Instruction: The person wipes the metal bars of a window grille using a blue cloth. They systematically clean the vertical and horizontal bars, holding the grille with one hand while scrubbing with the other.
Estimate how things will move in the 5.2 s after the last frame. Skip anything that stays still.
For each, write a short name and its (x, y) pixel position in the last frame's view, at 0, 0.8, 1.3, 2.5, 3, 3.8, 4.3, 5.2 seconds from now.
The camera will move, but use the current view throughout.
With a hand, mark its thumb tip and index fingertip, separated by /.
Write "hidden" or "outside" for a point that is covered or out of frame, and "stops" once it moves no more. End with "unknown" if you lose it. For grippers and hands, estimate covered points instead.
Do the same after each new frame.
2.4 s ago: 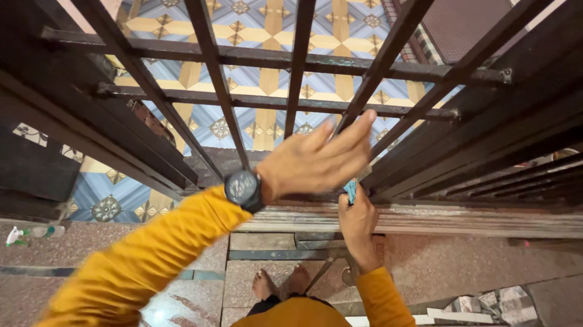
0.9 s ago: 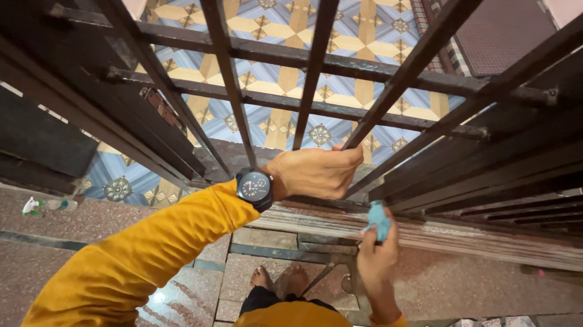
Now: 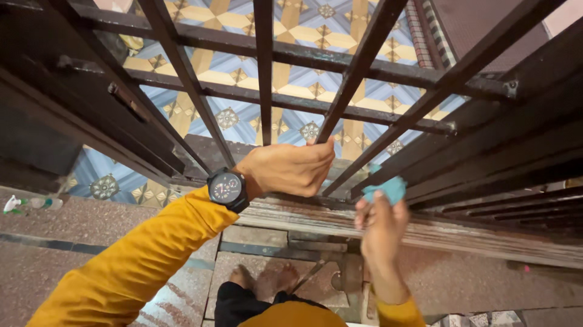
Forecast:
blue cloth: (387, 190) (370, 209) (363, 204) (364, 202) (360, 208) (379, 200) (434, 180) (399, 186)
left hand: (311, 163)/(317, 143) (324, 166)/(331, 146) (323, 159)/(329, 140) (323, 158)/(328, 139) (319, 157)/(327, 139) (318, 163)/(320, 142) (320, 162)/(325, 144) (361, 132)/(378, 108)
right hand: (378, 193)/(374, 192) (363, 208)/(359, 208) (361, 207)/(363, 192) (363, 200)/(361, 191) (357, 206)/(352, 207) (379, 199)/(369, 195) (432, 177)/(421, 177) (392, 181)/(383, 182)

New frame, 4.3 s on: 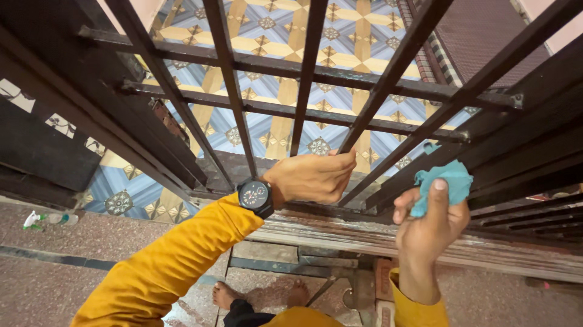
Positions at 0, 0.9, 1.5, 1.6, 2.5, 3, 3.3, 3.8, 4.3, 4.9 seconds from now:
blue cloth: (444, 184) (409, 191) (429, 182) (434, 175) (392, 158) (356, 173) (408, 139) (403, 188) (446, 190) (549, 187)
left hand: (332, 169)/(336, 152) (373, 139)/(389, 116) (374, 132)/(380, 116) (368, 130)/(380, 115) (333, 117)/(335, 101) (322, 114)/(325, 94) (318, 110)/(323, 94) (310, 105)/(315, 92) (335, 141)/(327, 132) (403, 180)/(394, 168)
right hand: (442, 181)/(431, 182) (402, 187)/(393, 188) (416, 179)/(409, 181) (420, 159)/(416, 165) (375, 156)/(417, 130) (354, 162)/(369, 145) (407, 126)/(423, 116) (396, 186)/(417, 175) (443, 193)/(457, 176) (547, 182)/(569, 176)

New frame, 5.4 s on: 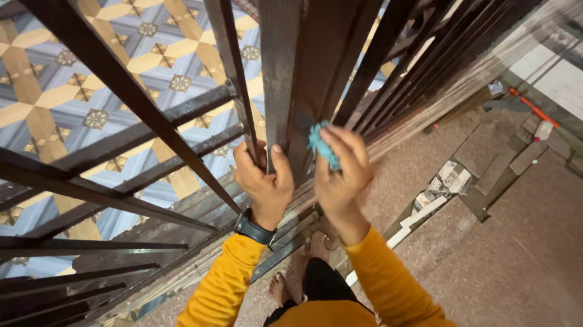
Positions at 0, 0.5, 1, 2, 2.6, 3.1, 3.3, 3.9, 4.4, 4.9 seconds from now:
blue cloth: (323, 144) (349, 105) (316, 162) (311, 167) (336, 106) (298, 183) (313, 177) (299, 188) (287, 174) (278, 103)
left hand: (274, 145)/(259, 141) (269, 144)/(247, 136) (268, 136)/(260, 138) (266, 136)/(260, 132) (267, 140)/(259, 132) (265, 141)/(257, 133) (266, 142)/(259, 134) (261, 143)/(256, 137) (268, 159)/(261, 138) (259, 163)/(258, 136)
right hand: (322, 140)/(322, 129) (342, 103)/(351, 78) (312, 168)/(314, 145) (312, 174)/(310, 154) (330, 116)/(333, 101) (302, 189)/(296, 182) (315, 182)/(312, 175) (300, 187)/(302, 180) (290, 181)/(291, 173) (273, 114)/(285, 95)

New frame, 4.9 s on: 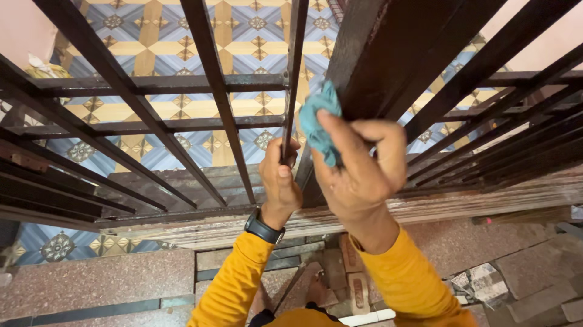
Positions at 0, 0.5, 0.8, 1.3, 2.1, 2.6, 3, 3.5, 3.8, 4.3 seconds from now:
blue cloth: (320, 118) (315, 187) (393, 111) (345, 177) (433, 152) (434, 153) (384, 184) (419, 204) (487, 163) (398, 185)
left hand: (279, 167)/(294, 144) (295, 152)/(292, 140) (293, 151)/(292, 141) (294, 150)/(293, 142) (290, 149)/(287, 144) (292, 153)/(289, 146) (280, 157)/(268, 146) (431, 171)/(419, 157) (421, 156)/(418, 161) (408, 158)/(405, 159)
right hand: (312, 127)/(329, 113) (317, 187)/(320, 181) (387, 108)/(404, 109) (344, 176)/(354, 172) (432, 155)/(450, 133) (425, 149)/(434, 139) (378, 181)/(384, 173) (406, 196)/(415, 180) (476, 167)/(506, 145) (383, 181)/(397, 174)

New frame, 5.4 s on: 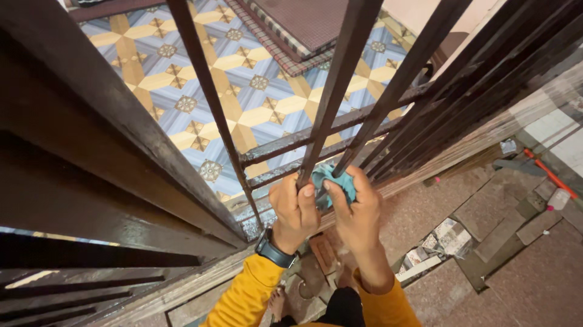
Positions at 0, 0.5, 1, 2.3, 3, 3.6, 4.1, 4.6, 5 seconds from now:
blue cloth: (333, 183) (318, 196) (313, 196) (312, 199) (317, 206) (351, 155) (356, 158) (338, 180) (329, 197)
left hand: (310, 184)/(310, 181) (292, 192)/(294, 190) (286, 190)/(289, 191) (278, 185)/(282, 189) (291, 179)/(291, 180) (284, 182)/(284, 182) (285, 187)/(284, 187) stops
right hand: (330, 181)/(337, 167) (314, 192)/(318, 178) (309, 192)/(313, 183) (303, 197)/(306, 184) (310, 208)/(308, 194) (362, 159)/(362, 138) (350, 158)/(352, 147) (334, 176)/(334, 170) (326, 197)/(325, 191)

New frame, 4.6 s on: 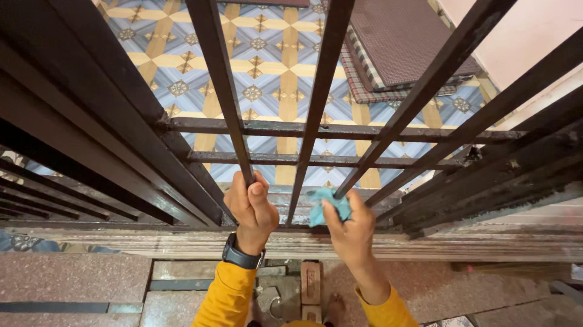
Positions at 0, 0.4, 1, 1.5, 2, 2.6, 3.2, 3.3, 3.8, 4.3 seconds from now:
blue cloth: (327, 206) (318, 220) (318, 220) (337, 186) (313, 218) (329, 203) (318, 215) (314, 218) (321, 214) (333, 190)
right hand: (325, 200)/(328, 194) (315, 219)/(317, 212) (314, 221)/(318, 209) (336, 180)/(339, 185) (314, 215)/(319, 209) (325, 197)/(328, 195) (314, 211)/(319, 205) (312, 214)/(316, 208) (316, 212)/(318, 206) (333, 181)/(341, 178)

